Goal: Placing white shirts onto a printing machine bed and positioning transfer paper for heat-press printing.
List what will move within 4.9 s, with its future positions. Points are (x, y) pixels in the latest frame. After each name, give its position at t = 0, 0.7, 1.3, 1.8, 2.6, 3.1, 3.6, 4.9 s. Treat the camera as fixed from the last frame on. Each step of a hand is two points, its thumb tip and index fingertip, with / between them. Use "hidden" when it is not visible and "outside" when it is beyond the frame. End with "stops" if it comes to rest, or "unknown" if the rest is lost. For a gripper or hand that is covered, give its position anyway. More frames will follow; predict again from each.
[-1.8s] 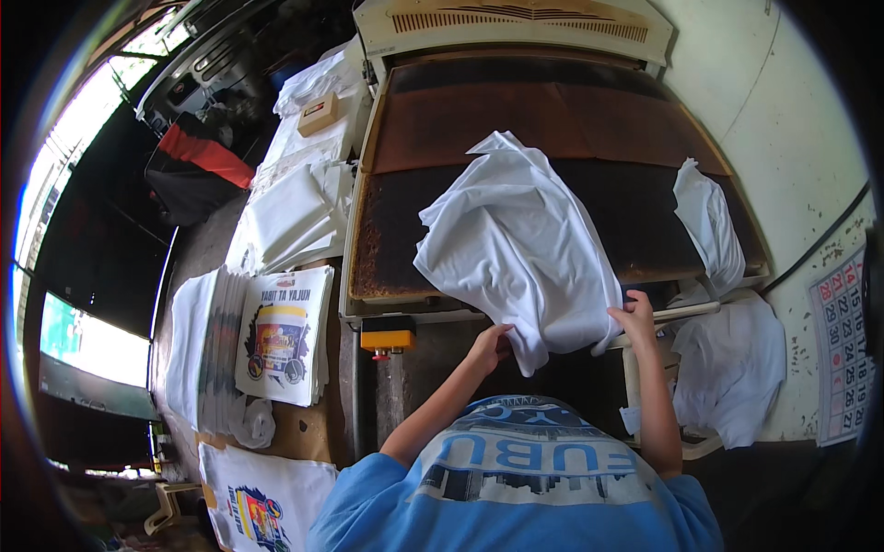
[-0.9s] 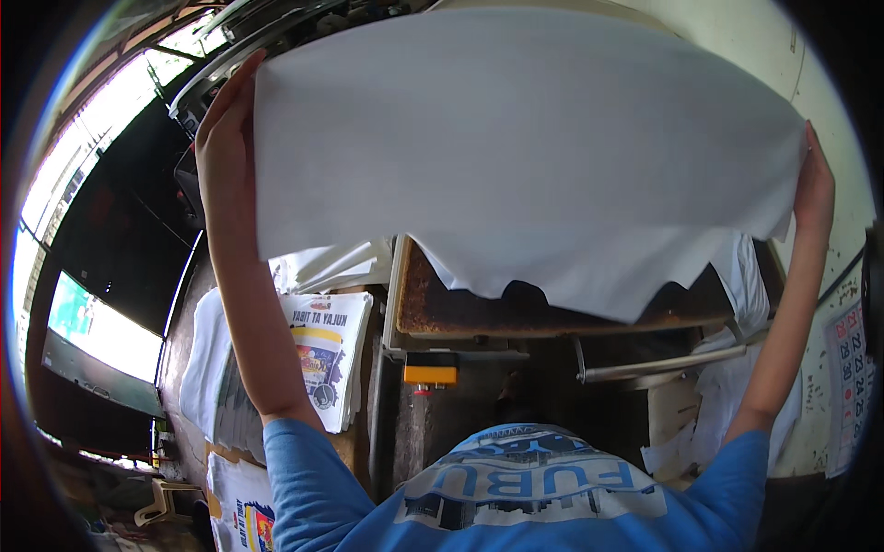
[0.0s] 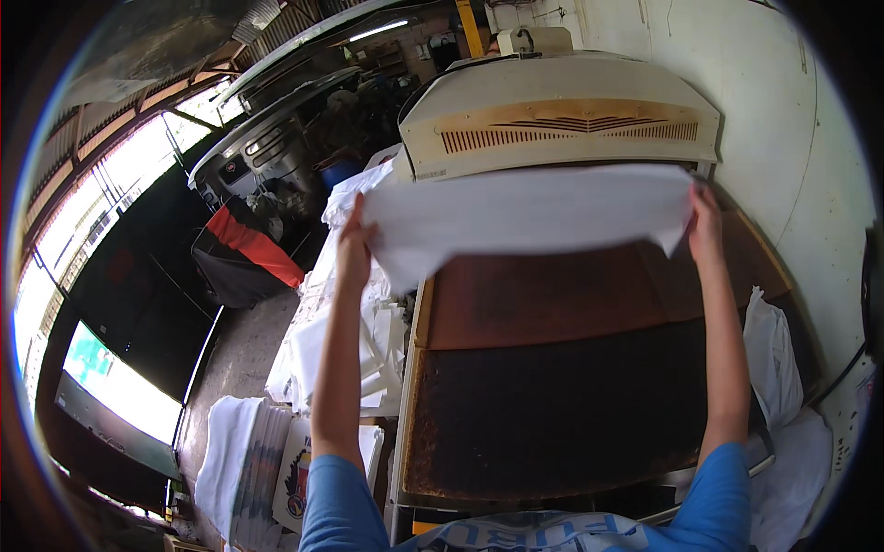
white shirt panel: (532, 214) (539, 305) (542, 315) (464, 326) stops
white shirt panel: (771, 359) (771, 359) (771, 359) (771, 359) (779, 376) (777, 380) (791, 400) (786, 323)
left hand: (374, 229)/(361, 196) (436, 375)/(435, 359) (433, 408)/(434, 400) (443, 452)/(441, 440) (748, 439)/(743, 445) (747, 423)/(744, 429) (794, 347)/(793, 355) (772, 198)/(737, 160)
right hand: (693, 187)/(688, 189) (654, 348)/(660, 349) (673, 368)/(680, 374) (706, 434)/(709, 434) (762, 429)/(764, 429) (786, 414)/(784, 416) (803, 423)/(802, 415) unknown

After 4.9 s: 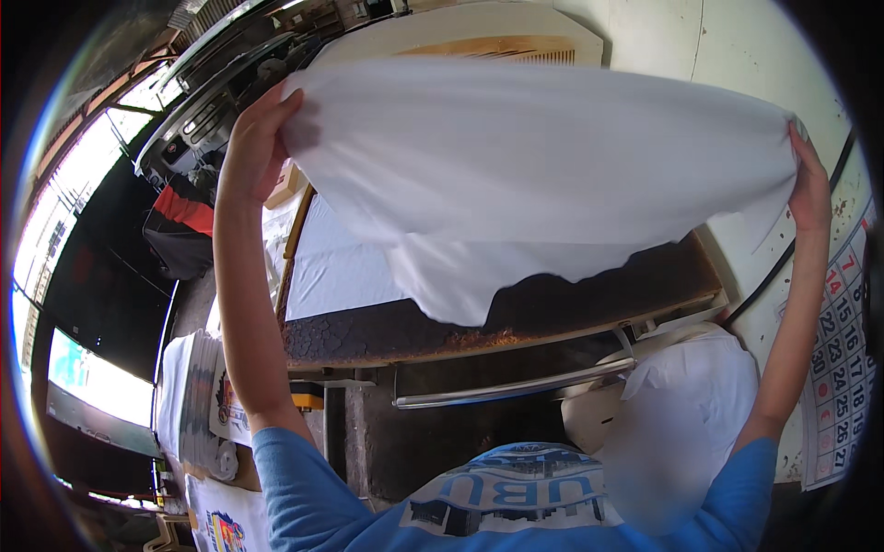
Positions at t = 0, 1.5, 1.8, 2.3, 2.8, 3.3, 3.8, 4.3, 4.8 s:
white shirt panel: (539, 179) (558, 139) (558, 171) (567, 183) (558, 184) stops
printed transfer paper sheet: (229, 407) (229, 407) (229, 407) (229, 407) (229, 407) (229, 407) (229, 407) (243, 391) (208, 363)
left hand: (293, 87)/(303, 74) (480, 158)/(463, 147) (493, 210)/(482, 200) (498, 238)/(498, 238) (482, 279)/(477, 272) (355, 456)/(352, 450) (265, 442)/(251, 437) (276, 424)/(269, 416) (212, 382)/(210, 380)
right hand: (797, 128)/(782, 113) (651, 142)/(649, 146) (652, 189)/(653, 196) (673, 218)/(681, 225) (677, 229)/(681, 222) (430, 336)/(423, 330) (330, 348)/(324, 347) (286, 334)/(281, 334) (259, 375)/(264, 376)

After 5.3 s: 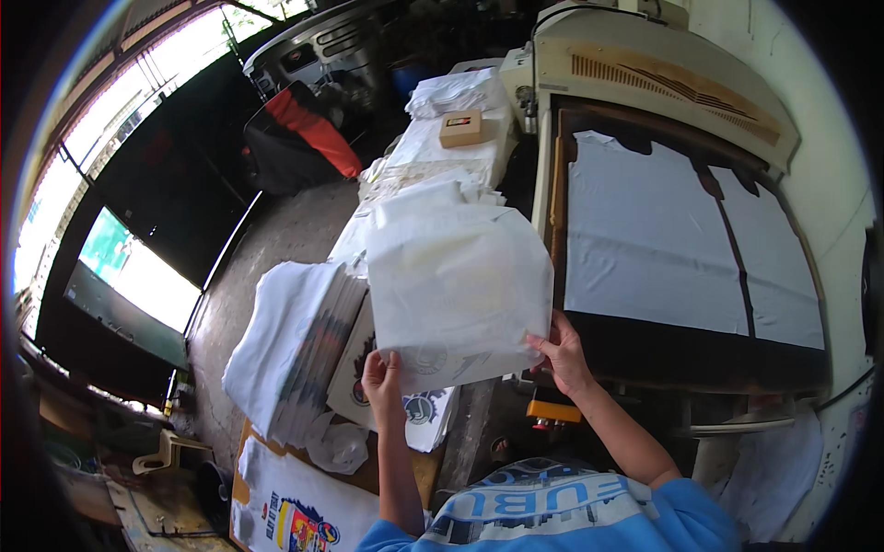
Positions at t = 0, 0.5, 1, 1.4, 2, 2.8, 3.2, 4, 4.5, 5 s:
printed transfer paper sheet: (459, 293) (564, 332) (559, 340) (538, 338) (508, 349) (494, 385) (506, 401) (623, 294) (673, 222) (659, 201)
left hand: (395, 354)/(395, 350) (496, 376)/(487, 360) (484, 389)/(477, 370) (462, 394)/(458, 375) (432, 322)/(407, 275) (464, 327)/(459, 315) (461, 324)/(457, 311) (547, 295)/(543, 300) (617, 199)/(603, 184) (609, 235)/(605, 225)
right hand: (535, 336)/(537, 313) (630, 324)/(646, 295) (605, 272)/(602, 257) (594, 274)/(587, 260) (541, 307)/(525, 279) (524, 333)/(523, 317) (549, 325)/(543, 331) (690, 323)/(676, 314) (718, 268)/(722, 249) (696, 238)/(700, 232)

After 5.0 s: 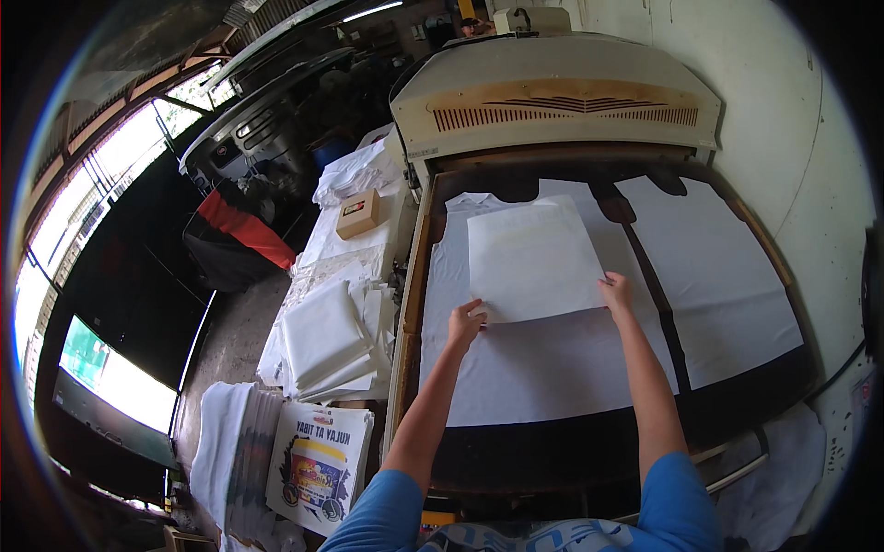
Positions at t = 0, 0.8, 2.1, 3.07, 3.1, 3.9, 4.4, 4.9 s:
printed transfer paper sheet: (318, 466) (318, 466) (318, 466) (331, 488) (342, 488) (643, 477) (662, 418) (744, 275)
left hand: (483, 316)/(479, 303) (475, 316)/(469, 305) (372, 412)/(361, 400) (290, 479)/(294, 472) (295, 483)/(300, 470) (526, 527)/(512, 481) (549, 424)/(538, 399) (702, 299)/(702, 253)
right hand: (598, 282)/(605, 271) (609, 295)/(610, 287) (623, 324)/(616, 312) (527, 504)/(521, 496) (531, 507)/(525, 497) (716, 537)/(741, 469) (739, 450)/(759, 380) (789, 268)/(790, 241)

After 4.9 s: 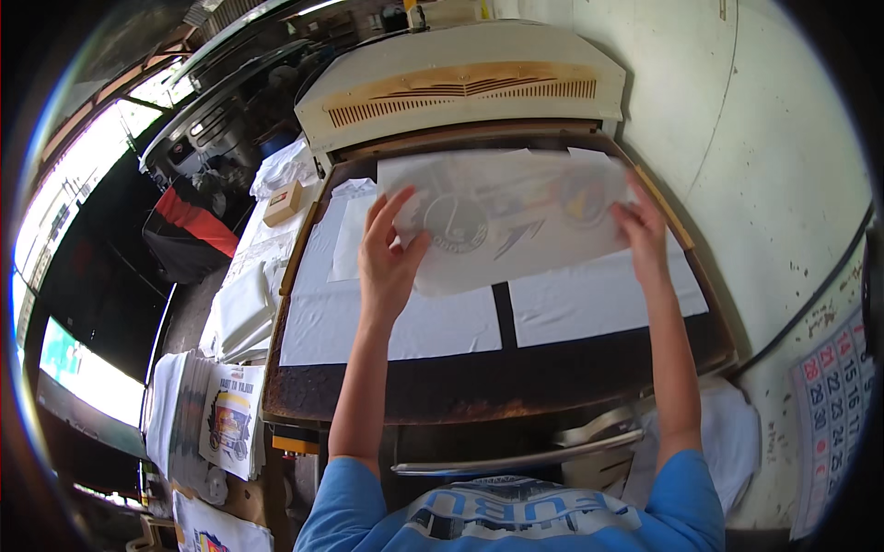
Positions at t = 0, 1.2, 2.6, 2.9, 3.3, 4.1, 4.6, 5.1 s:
printed transfer paper sheet: (504, 218) (584, 214) stops
dark sliding heat-press bed: (490, 283) (490, 283) (490, 283) (490, 283) (488, 268) (480, 232) (475, 199) (476, 184)
left hand: (428, 243)/(416, 201) (535, 249)/(532, 239) (501, 366)/(508, 353) (463, 443)/(468, 435) (451, 447)/(453, 437) (446, 374)/(446, 368) (388, 341)/(385, 328) (378, 376)/(355, 377)
right hand: (615, 211)/(622, 183) (636, 244)/(636, 238) (618, 311)/(617, 310) (547, 428)/(547, 427) (547, 435)/(549, 438) (533, 364)/(537, 369) (500, 286)/(500, 283) (469, 262)/(472, 247)

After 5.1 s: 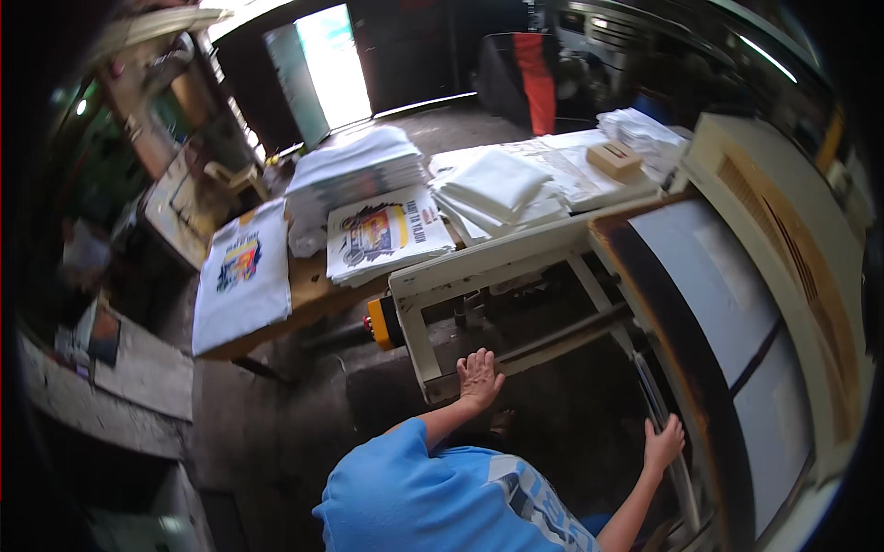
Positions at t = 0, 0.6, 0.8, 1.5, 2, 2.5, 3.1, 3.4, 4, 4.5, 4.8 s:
dark sliding heat-press bed: (732, 370) (725, 303) (728, 295) (733, 295) (729, 276) (739, 281) (736, 278) (738, 270) stops
left hand: (499, 376)/(487, 353) (500, 381)/(489, 360) (500, 365)/(489, 362) (488, 354)/(476, 365) (489, 357)/(472, 366) (492, 358)/(471, 366) (490, 360)/(470, 371) (385, 358)/(377, 365) (349, 342)/(345, 345) (349, 342)/(338, 353) (347, 344)/(336, 355)
right hand: (653, 422)/(670, 418) (707, 384)/(715, 383) (717, 367)/(726, 367) (737, 331)/(747, 336) (746, 315)/(753, 326) (749, 313)/(757, 321) (748, 309)/(756, 317) (748, 311)/(758, 315) (755, 315)/(765, 322) stops

